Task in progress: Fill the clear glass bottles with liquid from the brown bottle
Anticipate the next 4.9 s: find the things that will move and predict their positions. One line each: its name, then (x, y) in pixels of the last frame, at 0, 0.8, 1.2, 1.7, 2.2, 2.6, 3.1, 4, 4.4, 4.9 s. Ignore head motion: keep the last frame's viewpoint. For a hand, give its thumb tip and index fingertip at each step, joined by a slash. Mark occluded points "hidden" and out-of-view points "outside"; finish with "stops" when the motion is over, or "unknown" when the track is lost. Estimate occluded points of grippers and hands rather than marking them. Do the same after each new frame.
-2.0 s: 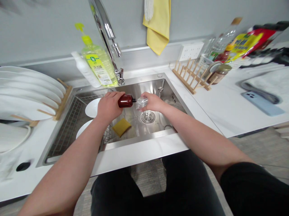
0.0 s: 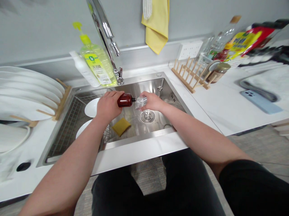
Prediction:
brown bottle: (123, 100) (120, 95) (103, 88) (82, 206) outside (64, 215) outside stops
clear square glass bottle: (141, 102) (139, 101) (138, 100) (142, 101) (157, 116) (182, 154) outside outside outside outside
black bottle cap: (23, 166) (23, 166) (23, 166) (23, 166) (23, 166) (23, 166) (23, 166) outside hidden hidden
left hand: (121, 105)/(124, 93) (127, 105)/(120, 90) (124, 104)/(112, 85) (118, 172)/(105, 152) (110, 172)/(98, 152) (110, 167)/(99, 150) (35, 186)/(25, 171) outside unknown
right hand: (140, 110)/(140, 99) (137, 109)/(138, 96) (137, 108)/(138, 95) (141, 110)/(142, 95) (154, 127)/(156, 107) (178, 178)/(178, 134) outside/(185, 179) outside/(185, 209) unknown

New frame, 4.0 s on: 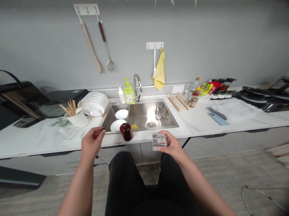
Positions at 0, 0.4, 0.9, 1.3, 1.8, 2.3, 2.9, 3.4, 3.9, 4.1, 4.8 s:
clear square glass bottle: (159, 142) (156, 151) (156, 153) (154, 152) (152, 148) (152, 146) (151, 147) (149, 153) (150, 154) stops
black bottle cap: (103, 130) (148, 141) (154, 148) (149, 145) (91, 139) stops
white pump dispenser top: (81, 136) (81, 136) (81, 136) (81, 136) (81, 136) (79, 135) (129, 144) (142, 148) (146, 150) (147, 153) (147, 153)
left hand: (105, 130)/(103, 129) (148, 144)/(146, 142) (152, 151)/(156, 149) (149, 147)/(149, 144) (94, 139)/(92, 136) (84, 135)/(77, 135) (128, 144)/(128, 140) (142, 150)/(144, 151) (146, 155)/(154, 151) (146, 157)/(159, 152) (148, 158)/(152, 151)
right hand: (156, 150)/(159, 134) (151, 160)/(154, 141) (149, 161)/(153, 143) (148, 161)/(152, 143) (149, 156)/(152, 141) (149, 154)/(152, 139) (147, 156)/(150, 141) (144, 163)/(147, 146) (143, 165)/(146, 146) stops

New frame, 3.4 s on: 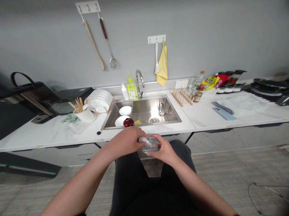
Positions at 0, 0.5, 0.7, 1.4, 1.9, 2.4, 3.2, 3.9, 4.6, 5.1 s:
clear square glass bottle: (151, 145) (151, 146) (152, 147) (152, 147) (151, 149) (151, 147) (183, 121) (192, 105) (190, 106) (190, 106)
clear square glass bottle: (77, 129) (77, 129) (77, 129) (77, 129) (77, 129) (77, 129) (77, 129) (77, 129) (90, 137) (156, 152)
white pump dispenser top: (144, 140) (149, 143) (151, 146) (149, 146) (148, 148) (148, 143) (178, 119) (192, 102) stops
white pump dispenser top: hidden hidden hidden hidden hidden hidden hidden hidden (85, 134) (155, 145)
left hand: (144, 142)/(146, 143) (148, 146)/(155, 143) (148, 148)/(160, 143) (150, 149)/(153, 143) (149, 150)/(153, 141) (150, 145)/(149, 133) (154, 149)/(156, 138) (90, 132)/(88, 132) (101, 135)/(90, 132) (149, 152)/(149, 136)
right hand: (146, 154)/(149, 139) (146, 156)/(148, 139) (146, 156)/(149, 139) (147, 157)/(149, 141) (145, 161)/(147, 143) (146, 156)/(150, 140) (177, 122)/(185, 118) (185, 107)/(199, 103) (160, 137)/(160, 133) (154, 161)/(152, 140)

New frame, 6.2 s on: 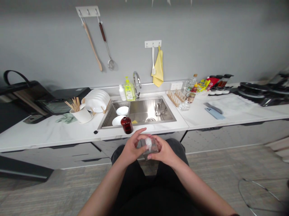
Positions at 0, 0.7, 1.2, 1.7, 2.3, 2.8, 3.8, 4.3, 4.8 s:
brown bottle: (127, 125) (127, 125) (127, 125) (127, 125) (127, 125) (127, 125) (137, 107) stops
clear square glass bottle: (149, 148) (149, 147) (151, 145) (148, 141) (158, 131) (160, 131) (151, 108) (147, 107) (148, 108)
white pump dispenser top: (149, 142) (147, 142) (141, 137) (115, 136) (83, 129) stops
left hand: (151, 148)/(147, 129) (148, 147)/(148, 135) (143, 139)/(141, 133) (117, 135)/(113, 131) (88, 129)/(83, 128) (89, 124)/(81, 123) (141, 112)/(136, 103) (141, 109)/(139, 101) (139, 110)/(140, 102)
right hand: (146, 160)/(147, 139) (146, 158)/(147, 139) (145, 154)/(149, 138) (144, 147)/(148, 136) (155, 133)/(159, 126) (157, 133)/(160, 126) (150, 111)/(151, 104) (146, 110)/(147, 105) (146, 111)/(147, 106)

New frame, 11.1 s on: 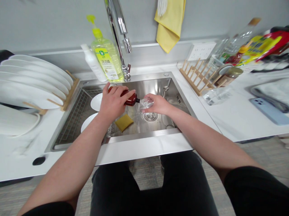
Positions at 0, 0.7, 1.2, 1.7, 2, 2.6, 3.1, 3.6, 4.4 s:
brown bottle: (127, 98) (127, 97) (127, 97) (127, 97) (127, 97) (127, 96) (126, 95) (126, 93) (128, 90)
left hand: (125, 102)/(136, 90) (125, 101)/(136, 91) (124, 101)/(136, 91) (125, 101)/(136, 91) (125, 101)/(137, 91) (125, 100)/(137, 91) (125, 98)/(136, 92) (124, 98)/(138, 91) (128, 94)/(140, 88)

